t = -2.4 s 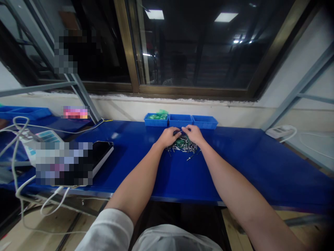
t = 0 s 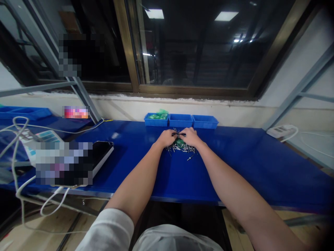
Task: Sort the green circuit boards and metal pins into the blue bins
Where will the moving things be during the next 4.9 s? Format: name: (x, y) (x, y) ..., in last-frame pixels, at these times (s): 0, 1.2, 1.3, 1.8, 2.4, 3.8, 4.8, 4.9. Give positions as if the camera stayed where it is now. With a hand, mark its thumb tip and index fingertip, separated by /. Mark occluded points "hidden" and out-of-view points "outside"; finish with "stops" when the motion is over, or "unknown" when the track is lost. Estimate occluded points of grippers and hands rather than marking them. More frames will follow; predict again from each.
metal pin: (179, 134) (190, 126) (192, 124) hidden hidden hidden hidden hidden
left hand: (176, 135)/(178, 134) (174, 131)/(175, 128) (174, 131)/(175, 128) (178, 136)/(177, 134) (177, 135)/(179, 136) (174, 126)/(172, 130) (172, 134)/(173, 134) (173, 135)/(174, 136)
right hand: (180, 136)/(179, 135) (191, 124)/(190, 126) (194, 123)/(193, 123) (188, 129)/(187, 123) (178, 136)/(177, 134) (195, 121)/(196, 117) (179, 137)/(178, 134) (178, 137)/(178, 136)

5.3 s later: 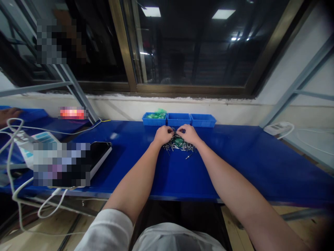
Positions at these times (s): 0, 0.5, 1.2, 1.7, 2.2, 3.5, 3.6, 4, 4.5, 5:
green circuit board in clear bag: (190, 137) (190, 137) (190, 137) (190, 137) hidden (187, 123) (185, 128) (181, 126) (158, 115) hidden
pile of metal pins: (180, 144) (180, 144) (180, 144) (176, 142) (178, 137) stops
left hand: (173, 133)/(174, 132) (177, 131)/(175, 137) (176, 127)/(174, 124) (175, 128)/(170, 126) (177, 129)/(174, 130) (180, 137)/(172, 122) (180, 133)/(172, 119) (178, 127)/(176, 123) (154, 118)/(154, 115) (163, 128)/(163, 126)
right hand: (178, 132)/(177, 133) (180, 129)/(180, 128) (195, 122)/(198, 116) (186, 157)/(194, 136) (176, 144)/(180, 129) (188, 125)/(187, 124) (187, 127)/(186, 125) (182, 129)/(183, 126) (184, 129)/(184, 127) (187, 131)/(187, 129)

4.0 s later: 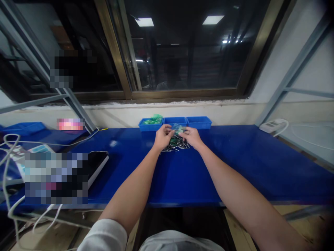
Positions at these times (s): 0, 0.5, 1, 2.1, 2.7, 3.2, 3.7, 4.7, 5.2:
green circuit board in clear bag: (177, 130) (154, 121) hidden hidden hidden hidden hidden hidden hidden
left hand: (174, 132)/(172, 128) (150, 124)/(150, 121) (159, 133)/(160, 131) (164, 138)/(165, 138) (172, 136)/(173, 137) (166, 132)/(167, 132) (168, 136)/(166, 133) (176, 138)/(177, 136) (175, 137)/(175, 136)
right hand: (178, 133)/(179, 130) (180, 133)/(181, 131) (184, 135)/(184, 133) (181, 137)/(181, 137) (180, 134)/(179, 136) (190, 124)/(193, 119) (190, 135)/(194, 135) (176, 136)/(174, 136) (179, 131)/(180, 134)

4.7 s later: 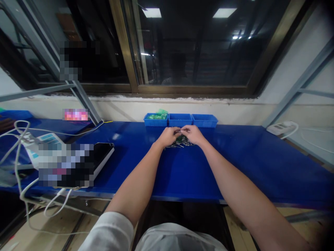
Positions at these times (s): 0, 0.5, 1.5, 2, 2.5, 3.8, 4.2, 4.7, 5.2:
left hand: (181, 134)/(182, 133) (180, 133)/(180, 132) (172, 130)/(172, 128) (173, 131)/(173, 128) (180, 132)/(181, 134) (172, 131)/(173, 130) (173, 131)/(173, 131) (178, 131)/(179, 128) (180, 132)/(181, 133)
right hand: (181, 132)/(180, 132) (185, 127)/(186, 131) (194, 130)/(196, 131) (190, 129)/(190, 132) (180, 128)/(183, 130) (194, 135)/(197, 134) (196, 139)/(198, 137) (185, 132)/(183, 132) (182, 130)/(183, 131)

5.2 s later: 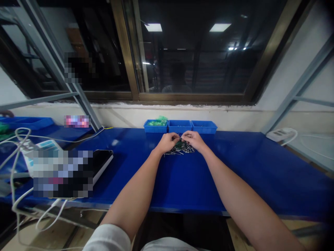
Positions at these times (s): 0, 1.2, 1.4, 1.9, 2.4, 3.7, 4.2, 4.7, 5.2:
left hand: (179, 139)/(181, 139) (176, 139)/(176, 137) (175, 138)/(175, 136) (177, 140)/(176, 137) (181, 141)/(182, 140) (173, 138)/(172, 135) (176, 140)/(176, 137) (178, 139)/(177, 136) (182, 140)/(182, 142)
right hand: (182, 137)/(183, 138) (186, 142)/(185, 140) (185, 144)/(184, 143) (185, 145)/(184, 144) (182, 140)/(181, 140) (191, 137)/(189, 138) (188, 142)/(187, 142) (187, 138)/(186, 140) (182, 137)/(182, 137)

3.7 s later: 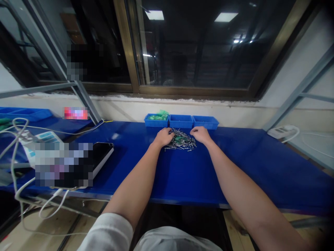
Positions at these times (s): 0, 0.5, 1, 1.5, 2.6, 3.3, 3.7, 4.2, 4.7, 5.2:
left hand: (173, 133)/(173, 130) (177, 135)/(176, 132) (178, 134)/(178, 131) (183, 135)/(182, 137) (172, 127)/(173, 126) (177, 134)/(173, 131) (177, 134)/(173, 131) (186, 136)/(184, 138) (183, 137)/(183, 136) (175, 134)/(179, 131)
right hand: (191, 133)/(189, 133) (188, 137)/(187, 137) (187, 133)/(186, 135) (183, 132)/(182, 132) (188, 126)/(189, 117) (188, 138)/(187, 138) (186, 136)/(188, 138) (184, 129)/(186, 131) (187, 129)/(188, 133) (202, 119)/(201, 117)

